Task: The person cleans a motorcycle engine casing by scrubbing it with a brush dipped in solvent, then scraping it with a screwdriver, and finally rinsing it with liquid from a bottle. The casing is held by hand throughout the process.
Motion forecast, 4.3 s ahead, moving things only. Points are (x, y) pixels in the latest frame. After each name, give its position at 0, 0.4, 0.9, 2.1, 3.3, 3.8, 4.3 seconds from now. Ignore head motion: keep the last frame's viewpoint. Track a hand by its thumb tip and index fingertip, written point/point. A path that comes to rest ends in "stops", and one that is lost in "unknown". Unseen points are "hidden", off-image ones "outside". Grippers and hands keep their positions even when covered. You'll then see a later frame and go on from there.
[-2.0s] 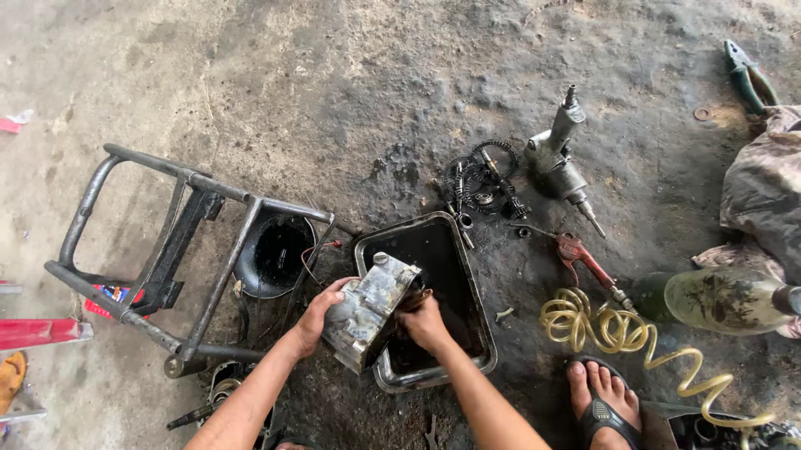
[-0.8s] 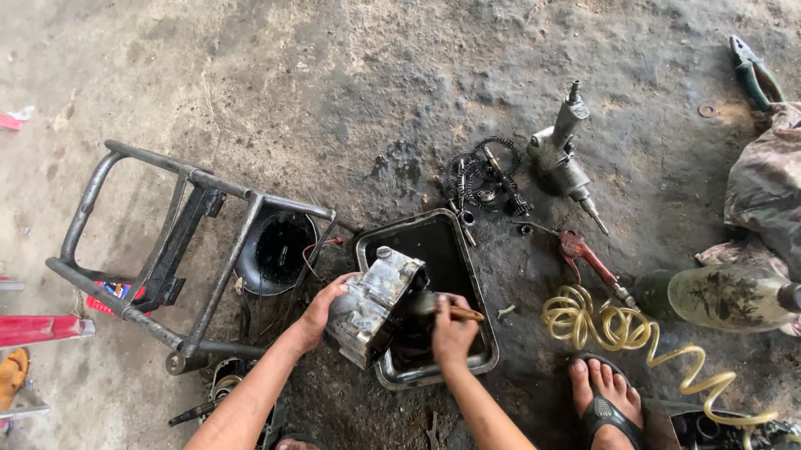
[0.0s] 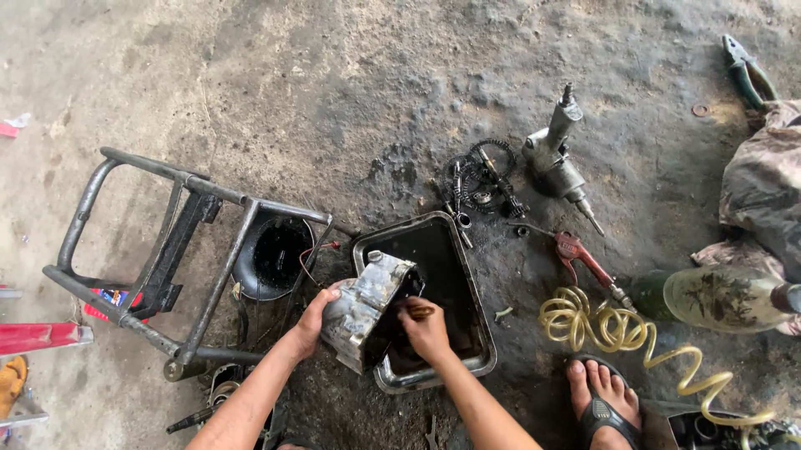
wooden-handled brush: (417, 311) (435, 319) (395, 307) (396, 294) (442, 290) (462, 278) (384, 330)
left hand: (335, 291)/(358, 283) (337, 286)/(358, 284) (331, 292)/(354, 287) (332, 296)/(356, 295) (321, 330)/(340, 301) (314, 354)/(331, 339) (318, 349)/(338, 327)
right hand: (400, 312)/(401, 308) (427, 306)/(423, 300) (384, 308)/(382, 304) (391, 291)/(393, 292) (436, 283)/(440, 273) (458, 270)/(454, 260) (375, 338)/(376, 327)

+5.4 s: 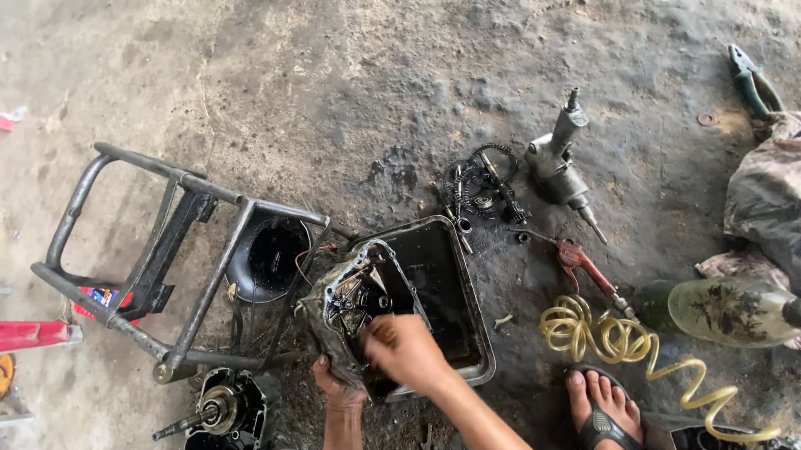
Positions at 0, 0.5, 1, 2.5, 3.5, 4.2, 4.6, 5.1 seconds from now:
wooden-handled brush: (376, 333) (383, 333) (453, 304) (406, 329) (416, 308) (461, 286) (441, 297) (446, 278)
left hand: (324, 354)/(349, 338) (319, 356)/(337, 334) (324, 360)/(316, 313) (333, 358)/(329, 310) (341, 362)/(337, 314) (317, 357)/(343, 342) (318, 360)/(342, 349) (306, 359)/(344, 330)
right hand: (368, 345)/(363, 345) (381, 344)/(376, 340) (451, 298)/(451, 295) (392, 337)/(397, 329) (402, 305)/(408, 303) (461, 279)/(456, 275) (444, 289)/(436, 288) (444, 276)/(438, 267)

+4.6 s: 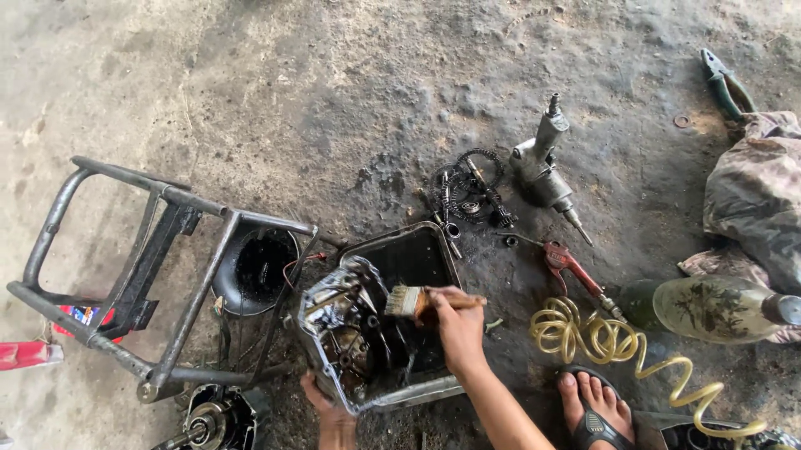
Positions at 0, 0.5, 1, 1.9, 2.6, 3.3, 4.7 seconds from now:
silver engine casing: (353, 334) (343, 329) (377, 337) (362, 315) (376, 315) (374, 307) (373, 304)
wooden-handled brush: (432, 301) (436, 283) (447, 286) (460, 293) (439, 302) (423, 307) (444, 313)
left hand: (311, 369)/(335, 357) (298, 368)/(336, 337) (333, 410)/(364, 391) (336, 328)/(339, 301) (392, 299)/(359, 270) (396, 274)/(365, 266) (384, 275)/(361, 263)
right hand: (434, 293)/(426, 293) (434, 280)/(428, 271) (449, 274)/(441, 279) (455, 286)/(452, 294) (439, 303)/(439, 298) (410, 315)/(406, 291) (428, 311)/(426, 295)

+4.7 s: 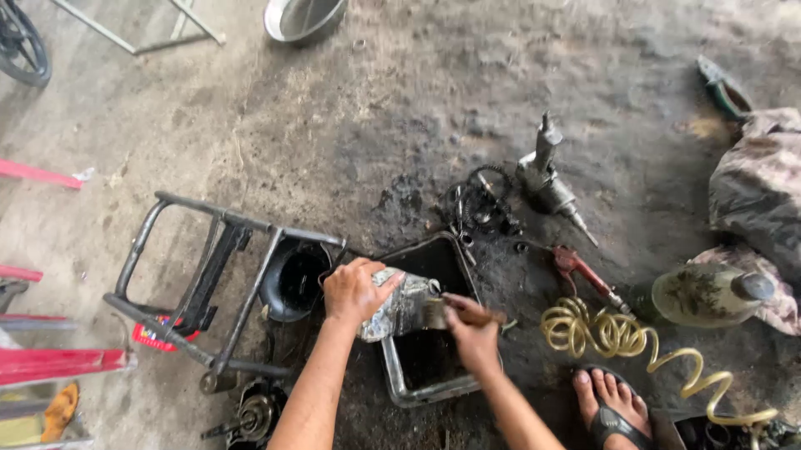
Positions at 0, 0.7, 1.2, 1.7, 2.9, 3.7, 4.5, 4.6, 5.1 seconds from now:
silver engine casing: (392, 304) (390, 301) (395, 302) (385, 313) (384, 307) (392, 310) (382, 312) stops
wooden-handled brush: (459, 315) (424, 320) (470, 299) (451, 297) (442, 312) (450, 305) (441, 307) (432, 310) (432, 304)
left hand: (400, 276)/(381, 268) (396, 270)/(376, 266) (393, 272)/(377, 264) (377, 306)/(385, 277) (387, 291)/(395, 266) (392, 305)/(410, 277) (369, 308)/(379, 270) (370, 308)/(381, 269) (368, 311)/(373, 272)
right hand: (444, 312)/(443, 299) (408, 318)/(405, 305) (454, 301)/(457, 287) (445, 300)/(448, 288) (419, 308)/(419, 300) (434, 297)/(431, 292) (424, 309)/(428, 300) (412, 316)/(413, 301) (410, 313)/(413, 304)

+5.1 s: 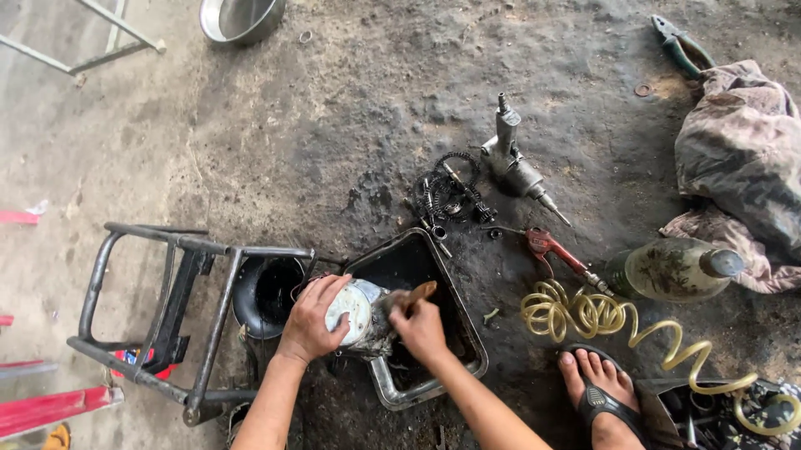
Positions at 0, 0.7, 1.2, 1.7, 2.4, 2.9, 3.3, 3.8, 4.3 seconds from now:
silver engine casing: (357, 318) (360, 313) (372, 318) (368, 317) (366, 318) (366, 321) (377, 315) stops
wooden-handled brush: (413, 297) (421, 288) (435, 284) (434, 311) (437, 313) (443, 310) stops
left hand: (346, 315)/(346, 274) (355, 312)/(356, 272) (358, 292)/(344, 266) (357, 299)/(339, 263) (352, 293)/(322, 255) (359, 291)/(311, 260) (362, 287)/(327, 264) (371, 275)/(335, 258) (358, 275)/(329, 263)
right hand: (393, 307)/(395, 297) (403, 295)/(406, 286) (423, 288)/(431, 290) (414, 315)/(414, 309) (421, 314)/(421, 315) (429, 309)/(428, 319) (451, 292)/(455, 299) (520, 229)/(529, 223) (465, 246)/(470, 237)

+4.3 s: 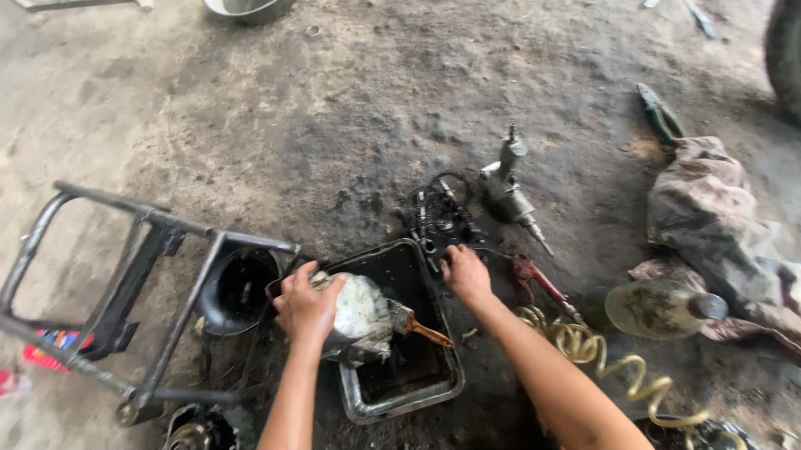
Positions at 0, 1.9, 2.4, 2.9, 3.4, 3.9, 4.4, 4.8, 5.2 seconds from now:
silver engine casing: (354, 318) hidden (367, 298) (375, 318) (368, 314) (362, 314) stops
black-and-white patterned cloth: (695, 437) outside outside outside hidden hidden hidden hidden hidden
bunch of metal screwdriver bits and small tools: hidden hidden hidden hidden (418, 306) (402, 303) (397, 302) (397, 295) (445, 260)
right hand: (446, 261)/(452, 253) outside outside (672, 432)/(670, 411) (424, 316)/(416, 305) (403, 309)/(397, 300) (400, 308)/(396, 300) (394, 296)/(394, 291) (450, 244)/(444, 245)

